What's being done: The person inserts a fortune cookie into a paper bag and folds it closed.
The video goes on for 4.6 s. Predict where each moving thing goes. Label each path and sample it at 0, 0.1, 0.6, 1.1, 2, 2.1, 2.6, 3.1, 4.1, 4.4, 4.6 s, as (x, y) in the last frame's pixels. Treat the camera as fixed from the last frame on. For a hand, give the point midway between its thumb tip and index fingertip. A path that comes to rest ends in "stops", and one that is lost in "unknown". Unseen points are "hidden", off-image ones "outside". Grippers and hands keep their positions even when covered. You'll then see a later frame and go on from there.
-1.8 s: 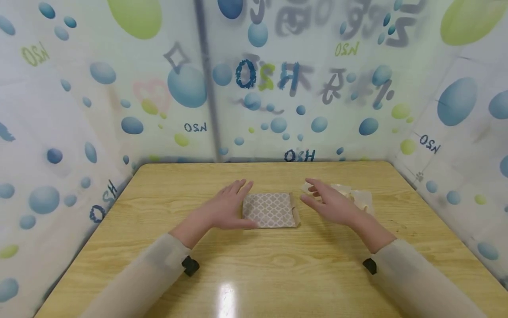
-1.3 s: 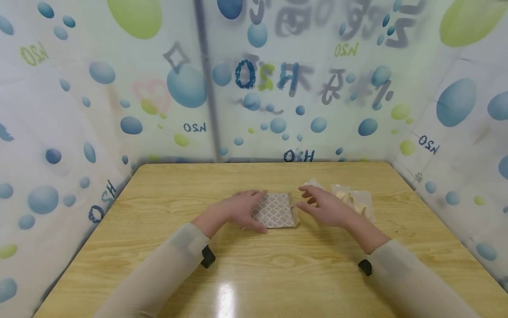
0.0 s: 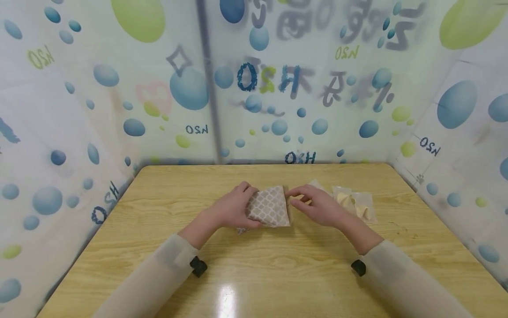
right hand: (285, 199) (286, 199) (283, 199) (282, 198) (283, 196) (283, 196) (285, 193) (284, 193) (307, 192) (342, 190) (356, 196)

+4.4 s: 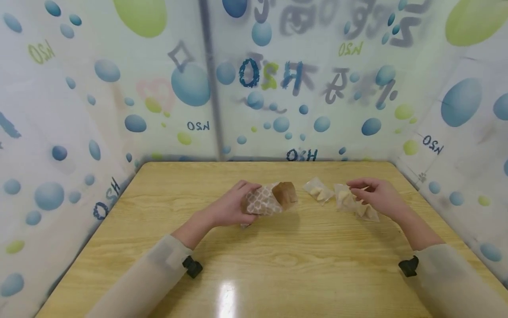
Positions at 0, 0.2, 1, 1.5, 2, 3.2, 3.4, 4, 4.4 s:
wrapped fortune cookie: (366, 209) (366, 209) (363, 206) (357, 191) (319, 186) (292, 194) (291, 194) (289, 194) (287, 197)
right hand: (344, 188) (358, 195) (358, 205) (353, 190) (319, 185) (289, 190) (289, 189) (292, 188) (287, 192)

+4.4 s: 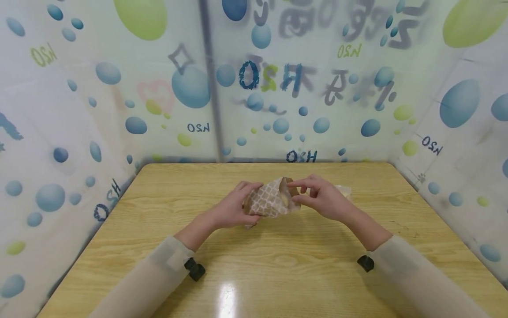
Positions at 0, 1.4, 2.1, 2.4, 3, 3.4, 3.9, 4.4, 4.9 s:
wrapped fortune cookie: (344, 192) (344, 192) (345, 200) (346, 200) (338, 191) (320, 190) (300, 200) (292, 197) (289, 196)
right hand: (287, 193) (332, 182) (338, 195) (339, 199) (335, 185) (319, 185) (299, 191) (290, 191) (293, 185)

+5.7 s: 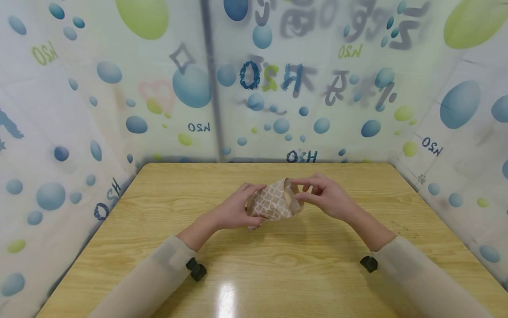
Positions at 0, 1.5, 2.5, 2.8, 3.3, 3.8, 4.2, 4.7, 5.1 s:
wrapped fortune cookie: (318, 191) (318, 191) (319, 195) (319, 198) (321, 193) (306, 193) (297, 194) (294, 196) (290, 194)
right hand: (291, 190) (315, 186) (312, 190) (314, 194) (319, 189) (307, 190) (298, 191) (290, 192) (287, 190)

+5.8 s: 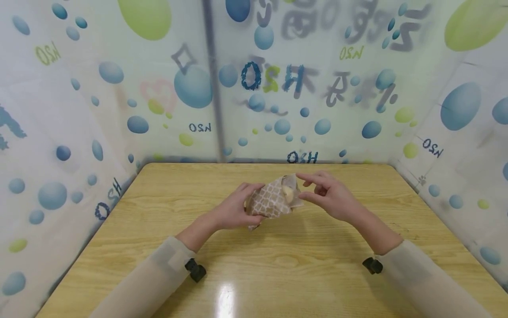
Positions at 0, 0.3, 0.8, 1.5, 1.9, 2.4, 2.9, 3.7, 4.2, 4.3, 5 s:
patterned brown paper bag: (271, 200) (270, 200) (271, 201) (273, 201) (273, 197) (274, 191) (279, 197) (276, 209) stops
left hand: (260, 202) (260, 202) (261, 203) (262, 203) (259, 200) (263, 199) (269, 192) (268, 200) (266, 194) (267, 195) (264, 199)
right hand: (295, 185) (291, 187) (286, 190) (285, 192) (289, 184) (285, 186) (286, 185) (287, 197) (288, 193) (286, 197) (282, 202)

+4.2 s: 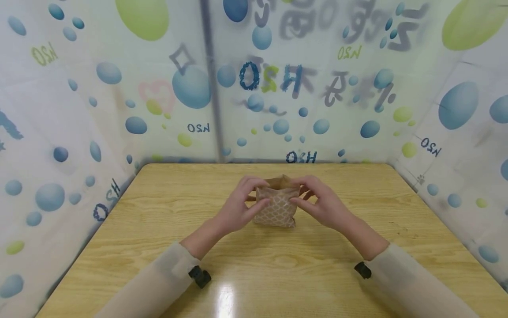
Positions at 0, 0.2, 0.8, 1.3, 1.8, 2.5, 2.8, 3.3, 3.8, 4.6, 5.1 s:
patterned brown paper bag: (276, 205) (277, 205) (275, 208) (275, 206) (276, 207) (278, 210) (277, 210) (277, 210) (277, 212) (279, 221) (282, 221)
right hand: (287, 193) (285, 197) (281, 202) (285, 195) (286, 194) (287, 198) (286, 194) (285, 194) stops

